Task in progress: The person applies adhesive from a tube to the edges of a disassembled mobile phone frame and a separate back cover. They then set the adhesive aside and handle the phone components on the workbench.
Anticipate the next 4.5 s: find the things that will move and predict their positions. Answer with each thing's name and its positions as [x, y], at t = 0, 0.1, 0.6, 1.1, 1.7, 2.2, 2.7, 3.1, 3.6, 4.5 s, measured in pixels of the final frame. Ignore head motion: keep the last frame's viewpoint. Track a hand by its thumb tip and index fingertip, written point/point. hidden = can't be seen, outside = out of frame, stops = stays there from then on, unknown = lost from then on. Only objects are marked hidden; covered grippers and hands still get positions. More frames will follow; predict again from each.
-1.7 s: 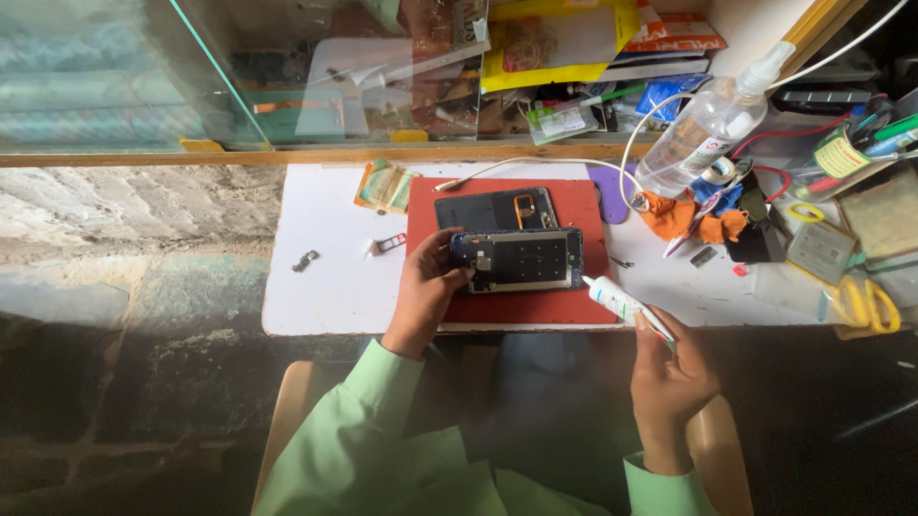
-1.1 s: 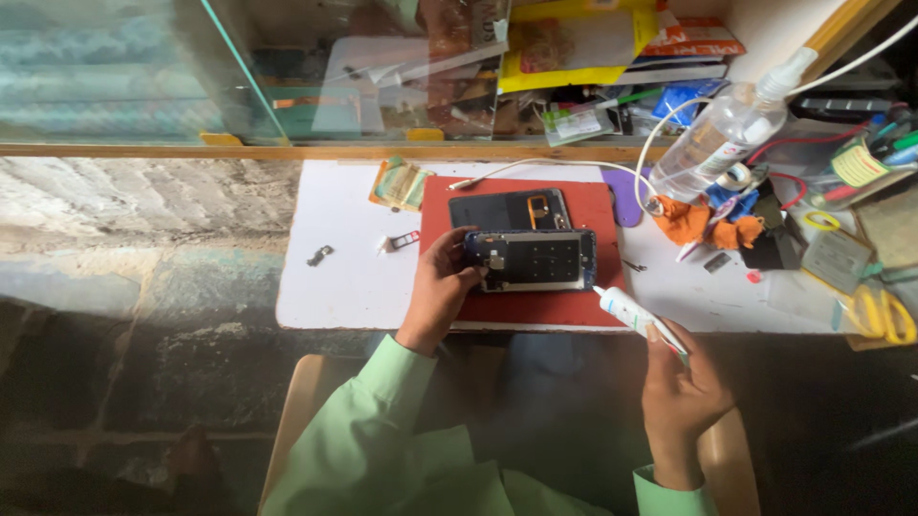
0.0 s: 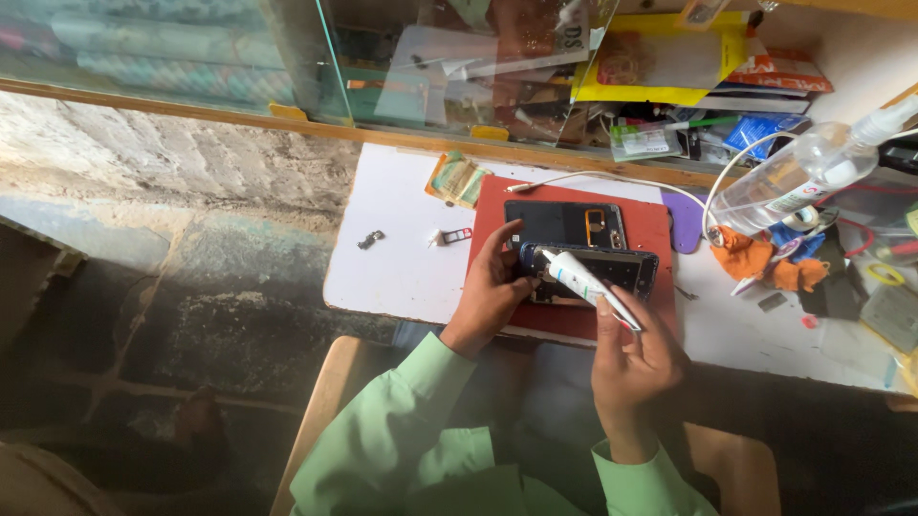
white adhesive tube: [587, 285] [578, 282] [571, 278] [561, 285] [559, 285] [564, 294] [566, 281] [562, 296] [562, 312] [685, 324]
left hand: [532, 285]/[523, 222] [533, 284]/[523, 221] [536, 285]/[522, 223] [533, 284]/[522, 223] [532, 288]/[533, 231] [496, 250]/[535, 236] [490, 246]/[540, 234] [489, 243]/[540, 237] [486, 242]/[537, 237] [541, 268]/[535, 241]
right hand: [606, 303]/[619, 285] [594, 300]/[608, 282] [586, 293]/[598, 275] [576, 302]/[587, 284] [576, 299]/[588, 284] [581, 305]/[591, 289] [582, 291]/[593, 275] [577, 308]/[587, 291] [579, 327]/[591, 309] [701, 338]/[719, 326]

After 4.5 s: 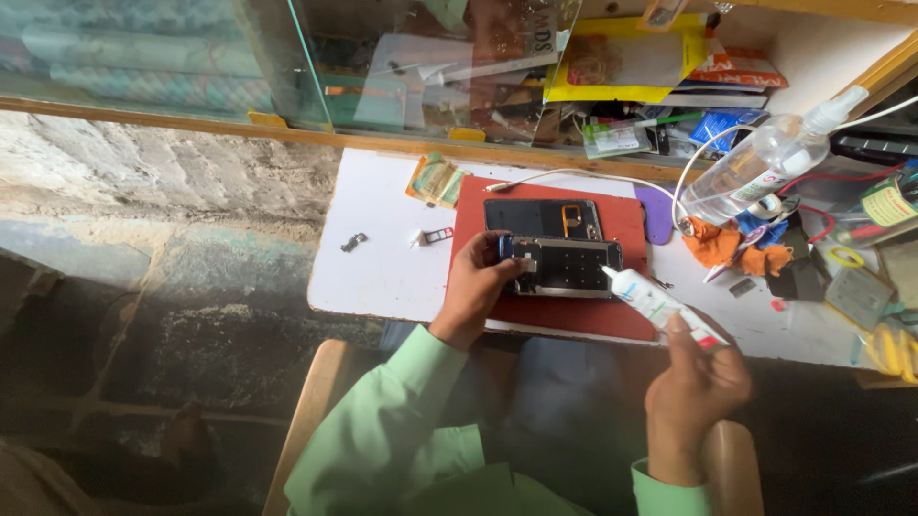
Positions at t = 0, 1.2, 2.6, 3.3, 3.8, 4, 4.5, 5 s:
white adhesive tube: [661, 307] [557, 278] [623, 281] [659, 286] [677, 289] [682, 288] [677, 300] [702, 314]
left hand: [524, 260]/[517, 235] [534, 263]/[519, 240] [536, 262]/[522, 240] [538, 262]/[522, 240] [538, 262]/[523, 238] [537, 261]/[522, 237] [537, 259]/[521, 237] [527, 236]/[518, 237]
right hand: [676, 319]/[692, 306] [571, 296]/[583, 277] [636, 298]/[650, 285] [671, 302]/[685, 289] [691, 306]/[704, 291] [697, 302]/[710, 289] [691, 316]/[707, 301] [723, 326]/[728, 316]

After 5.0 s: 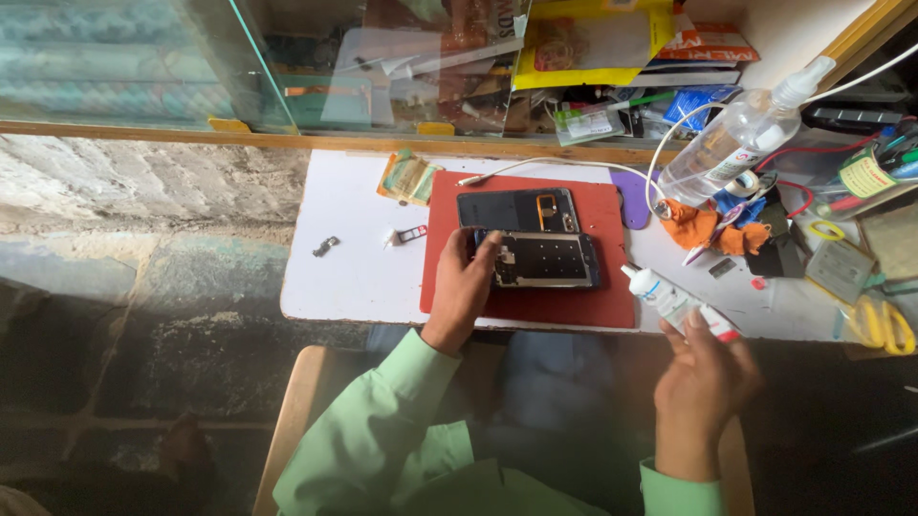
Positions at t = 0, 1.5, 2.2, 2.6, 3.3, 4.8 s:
open phone frame with blue edge: [535, 259] [526, 287] stops
black phone back cover: [516, 211] [525, 215] [517, 183] stops
white adhesive tube: [677, 304] [687, 289] [561, 163] [508, 150] [502, 149] [532, 144]
left hand: [495, 234]/[488, 235] [555, 191]/[559, 164] [498, 142]/[501, 139] [497, 142]/[503, 134] [500, 146]/[506, 139] [497, 142]/[502, 149]
right hand: [698, 316]/[704, 305] [708, 304]/[710, 282] [576, 180]/[588, 159] [524, 165]/[534, 142] [517, 163]/[527, 141] [548, 158]/[560, 138]

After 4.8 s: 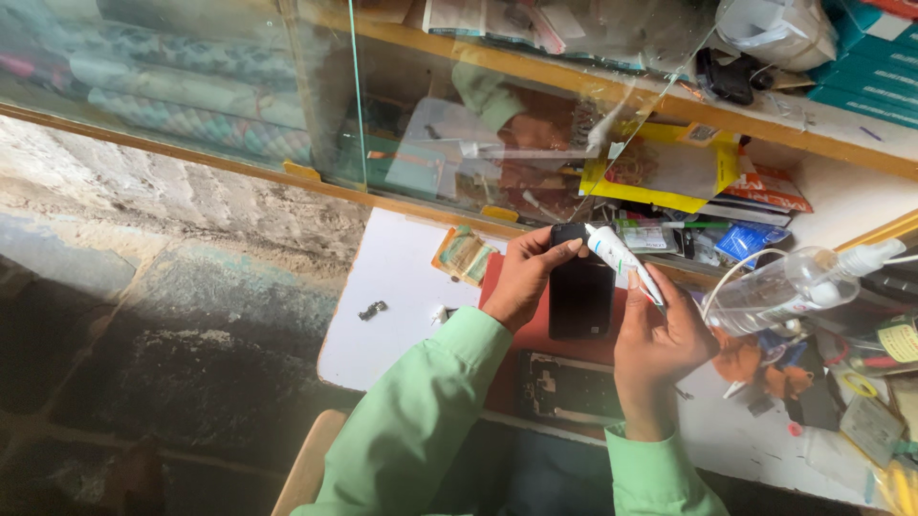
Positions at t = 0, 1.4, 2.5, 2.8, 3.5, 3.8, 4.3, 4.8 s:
black phone back cover: [581, 282] [585, 279] [562, 292] [562, 298] [576, 291] stops
white adhesive tube: [621, 261] [655, 260] [639, 327] [597, 316] [548, 297] [549, 294] [560, 295] [573, 297]
left hand: [575, 243]/[579, 250] [577, 241]/[584, 241] [529, 278]/[529, 266] [525, 276]/[525, 270] [528, 284]/[530, 277] stops
right hand: [635, 278]/[652, 263] [668, 280]/[682, 263] [654, 342]/[678, 321] [605, 326]/[625, 307] [557, 309]/[567, 290] [558, 305]/[567, 286] [569, 307]/[579, 289] [581, 310]/[593, 291]

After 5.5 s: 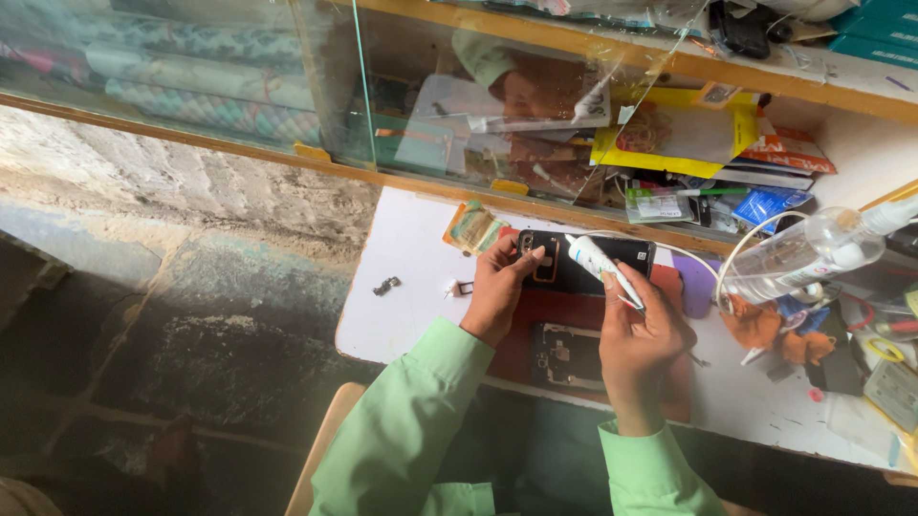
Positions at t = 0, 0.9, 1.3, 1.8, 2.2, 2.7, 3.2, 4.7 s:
black phone back cover: [579, 267] [581, 260] [563, 248] [575, 259] [572, 270] [573, 272] [579, 270] [580, 269]
white adhesive tube: [602, 268] [643, 273] [662, 279] [652, 287] [600, 280] [591, 272] [617, 276] [661, 280]
left hand: [540, 251]/[542, 246] [541, 249]/[543, 245] [520, 241]/[517, 232] [531, 252]/[532, 242] [535, 256]/[537, 252] stops
right hand: [611, 280]/[623, 262] [649, 285]/[667, 268] [672, 288]/[690, 276] [662, 297]/[681, 284] [610, 289]/[624, 272] [599, 285]/[611, 267] [625, 286]/[640, 271] [670, 290]/[686, 273]

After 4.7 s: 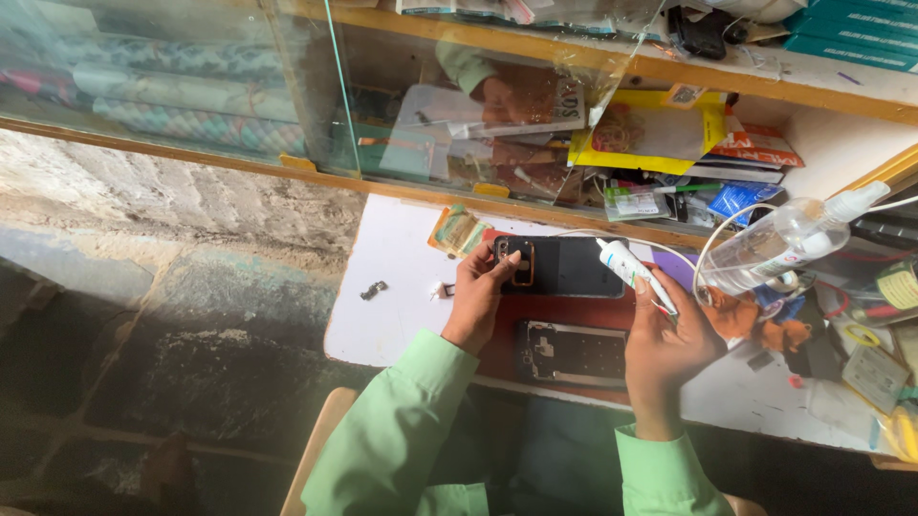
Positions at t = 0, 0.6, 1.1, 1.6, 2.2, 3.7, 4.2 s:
black phone back cover: [559, 267] [560, 265] [558, 262] [558, 259] [579, 275] [553, 245] [550, 248]
white adhesive tube: [634, 272] [651, 274] [664, 276] [668, 286] [632, 262] [679, 279] [575, 239]
left hand: [516, 255]/[516, 251] [516, 255]/[516, 251] [515, 254]/[514, 249] [513, 251]/[513, 241] [557, 293]/[540, 263] [545, 225]/[544, 213] [543, 228]/[546, 212]
right hand: [642, 282]/[656, 265] [657, 284]/[675, 272] [669, 282]/[686, 272] [673, 292]/[689, 281] [651, 273]/[658, 248] [691, 291]/[715, 250] [582, 253]/[594, 226]

